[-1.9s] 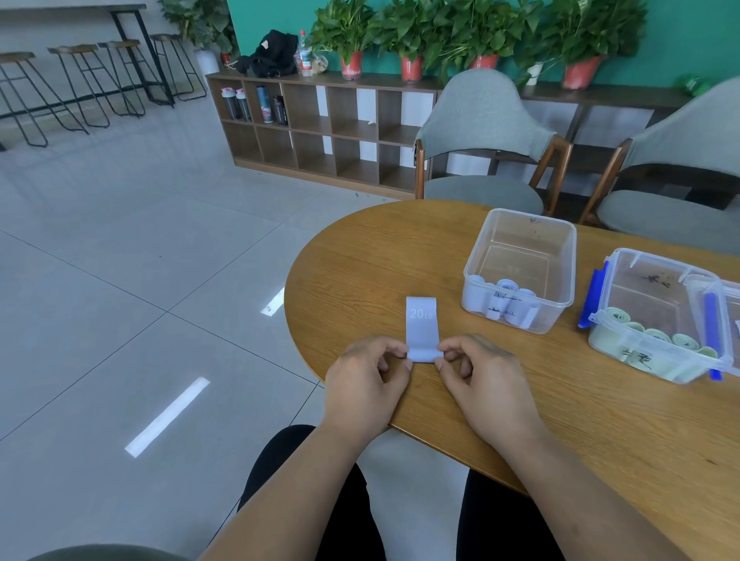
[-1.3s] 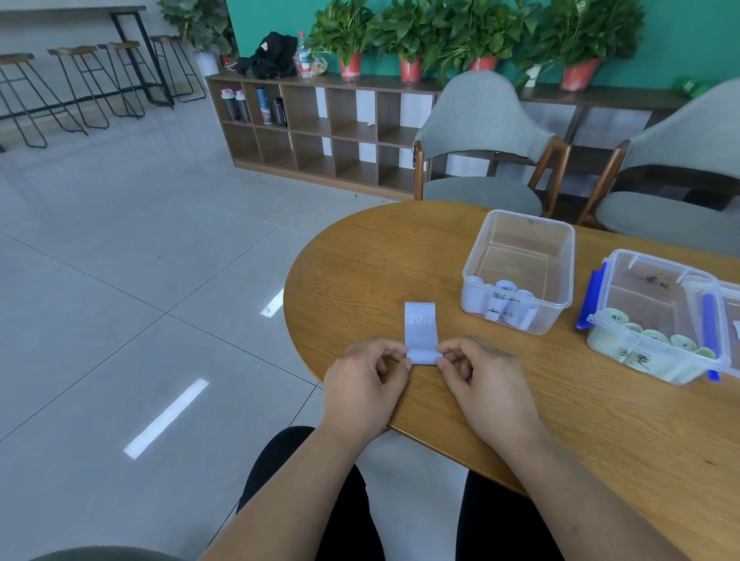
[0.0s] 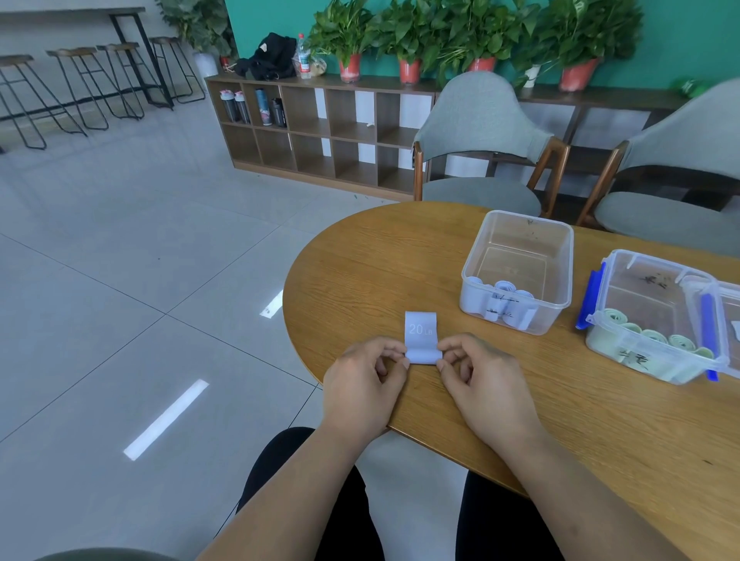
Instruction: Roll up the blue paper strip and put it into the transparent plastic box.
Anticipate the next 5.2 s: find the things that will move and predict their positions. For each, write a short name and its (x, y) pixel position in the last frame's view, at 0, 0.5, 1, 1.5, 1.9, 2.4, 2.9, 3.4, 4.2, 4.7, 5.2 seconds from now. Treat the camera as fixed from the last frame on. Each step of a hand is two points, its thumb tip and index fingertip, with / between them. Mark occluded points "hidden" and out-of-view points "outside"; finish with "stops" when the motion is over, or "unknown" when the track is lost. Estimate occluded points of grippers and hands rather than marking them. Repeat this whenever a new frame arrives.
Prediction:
blue paper strip: (422, 339) (421, 341) (421, 343) (421, 345) (421, 349) (422, 353) (422, 352) (424, 348) (430, 344) (461, 332) (513, 296)
left hand: (406, 362)/(405, 351) (408, 360)/(406, 348) (405, 362)/(405, 346) (408, 363)/(407, 345) (407, 360)/(408, 346) (406, 359)/(405, 347) (406, 364)/(408, 345) (414, 361)/(419, 336) (418, 341)/(427, 328) (450, 335)/(457, 315) (507, 299)/(512, 280)
right hand: (442, 364)/(440, 348) (440, 362)/(438, 344) (440, 365)/(437, 345) (440, 366)/(436, 347) (439, 363)/(438, 348) (439, 366)/(437, 351) (436, 363)/(435, 347) (440, 356)/(435, 339) (442, 345)/(441, 338) (475, 338)/(468, 329) (529, 293)/(520, 279)

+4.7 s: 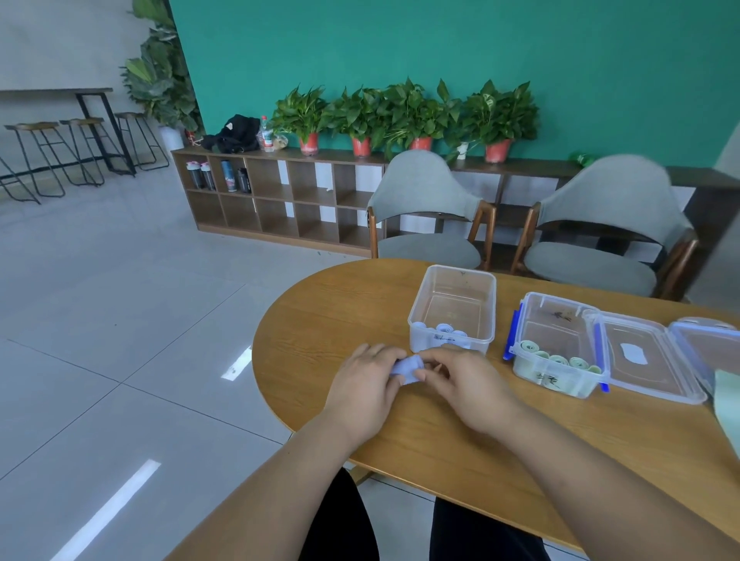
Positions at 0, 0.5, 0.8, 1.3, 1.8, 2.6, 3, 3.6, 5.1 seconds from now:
blue paper strip: (408, 369) (444, 335) (461, 317) (482, 324) (475, 333) hidden hidden hidden hidden
left hand: (400, 373)/(405, 355) (440, 338)/(443, 322) (457, 319)/(462, 303) (463, 343)/(468, 315) (454, 343)/(461, 331) (436, 337)/(458, 331) (435, 339)/(459, 330) (435, 340)/(459, 330) (512, 344)/(528, 328)
right hand: (419, 372)/(414, 366) (455, 332)/(447, 321) (471, 311)/(459, 301) (488, 315)/(477, 306) (482, 333)/(471, 325) (482, 338)/(468, 334) (482, 336)/(470, 336) (482, 337)/(471, 332) (564, 333)/(543, 324)

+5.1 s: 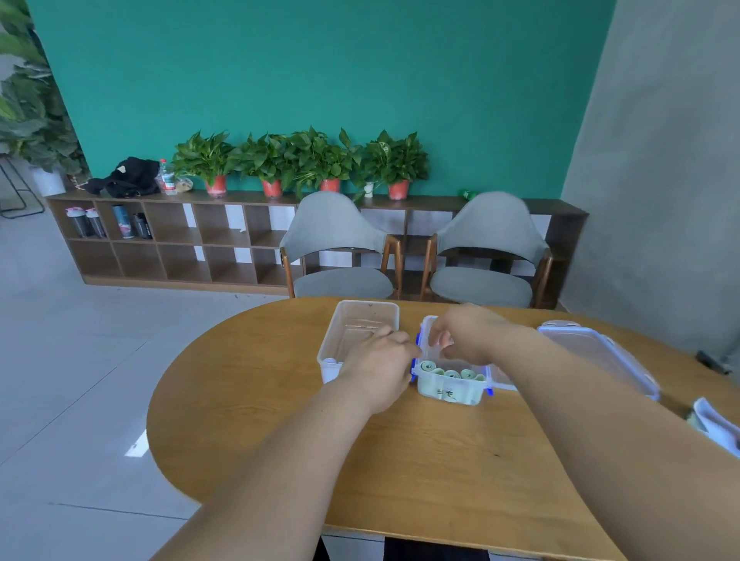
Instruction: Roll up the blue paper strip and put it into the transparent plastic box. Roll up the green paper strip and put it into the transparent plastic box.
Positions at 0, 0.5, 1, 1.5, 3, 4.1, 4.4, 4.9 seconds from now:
green paper strip: (571, 372) (571, 372) (571, 372) (629, 426) (622, 446) (622, 467) (618, 470) (602, 472)
left hand: (408, 367)/(421, 350) (540, 411)/(553, 387) (623, 448)/(630, 425) (639, 479)/(632, 459) (624, 495)/(615, 468) (593, 434)/(586, 400) (589, 411)/(588, 390) (580, 393)/(579, 389)
right hand: (449, 350)/(433, 345) (596, 408)/(580, 397) (714, 448)/(696, 449) (669, 493)/(660, 464) (640, 481)/(641, 465) (634, 430)/(632, 424) (638, 417)/(645, 424) (614, 410)/(617, 399)

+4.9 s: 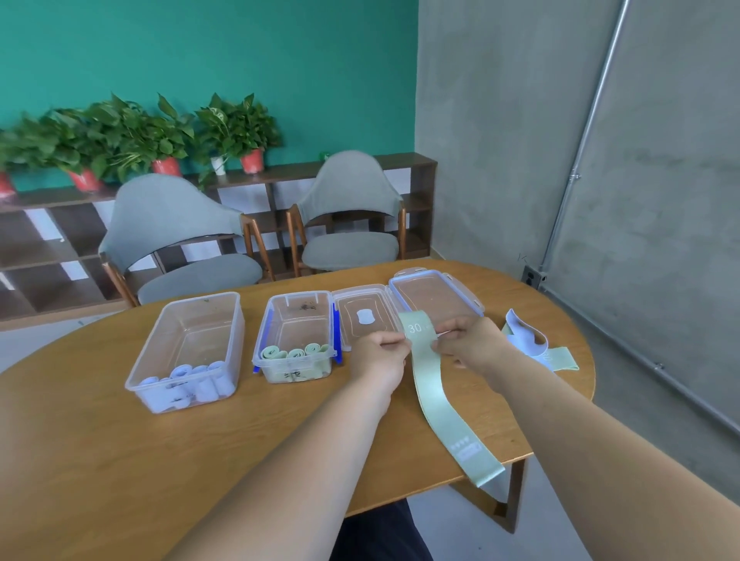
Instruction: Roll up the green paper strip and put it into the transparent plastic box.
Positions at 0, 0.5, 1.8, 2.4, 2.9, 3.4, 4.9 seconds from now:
green paper strip: (435, 401) (357, 395) (81, 494) (102, 476) (103, 466) (89, 462) (55, 472)
left hand: (405, 338)/(405, 335) (324, 341)/(325, 336) (2, 444)/(1, 440) (17, 452)/(26, 430) (29, 442)/(22, 419) (25, 470)/(22, 442) (75, 550)/(71, 531)
right hand: (433, 345)/(435, 334) (356, 340)/(362, 334) (52, 423)/(53, 416) (81, 421)/(78, 401) (101, 419)/(93, 402) (106, 433)/(96, 414) (115, 528)/(80, 520)

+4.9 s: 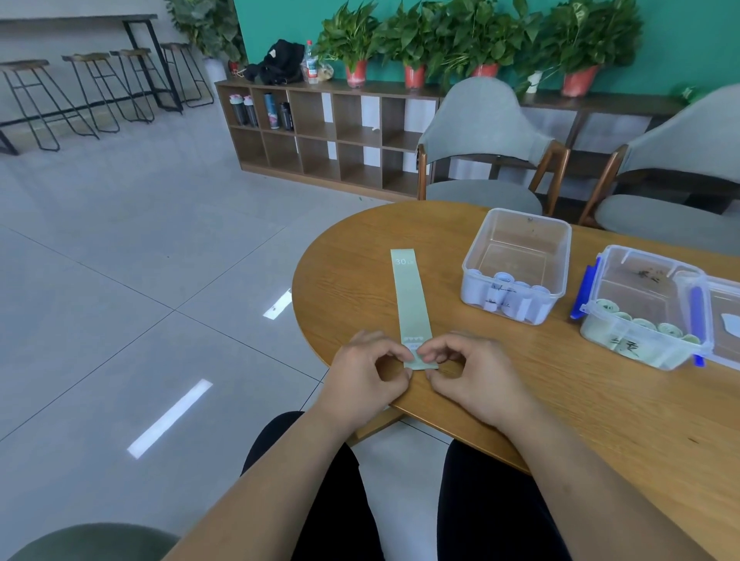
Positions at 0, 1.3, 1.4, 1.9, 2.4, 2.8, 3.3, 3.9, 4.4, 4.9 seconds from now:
left hand: (407, 372)/(411, 357) (404, 362)/(407, 353) (405, 362)/(408, 354) (406, 356)/(407, 353) (405, 361)/(406, 355) (406, 356)/(406, 354) (407, 356)/(407, 355) (404, 357)/(406, 348) (403, 356)/(406, 350) (402, 350)/(405, 345)
right hand: (433, 376)/(421, 355) (428, 366)/(425, 356) (430, 364)/(427, 354) (429, 357)/(427, 355) (430, 360)/(429, 361) (429, 362)/(429, 356) (429, 362)/(428, 360) (430, 363)/(430, 357) (433, 354)/(429, 351) (431, 351)/(431, 347)

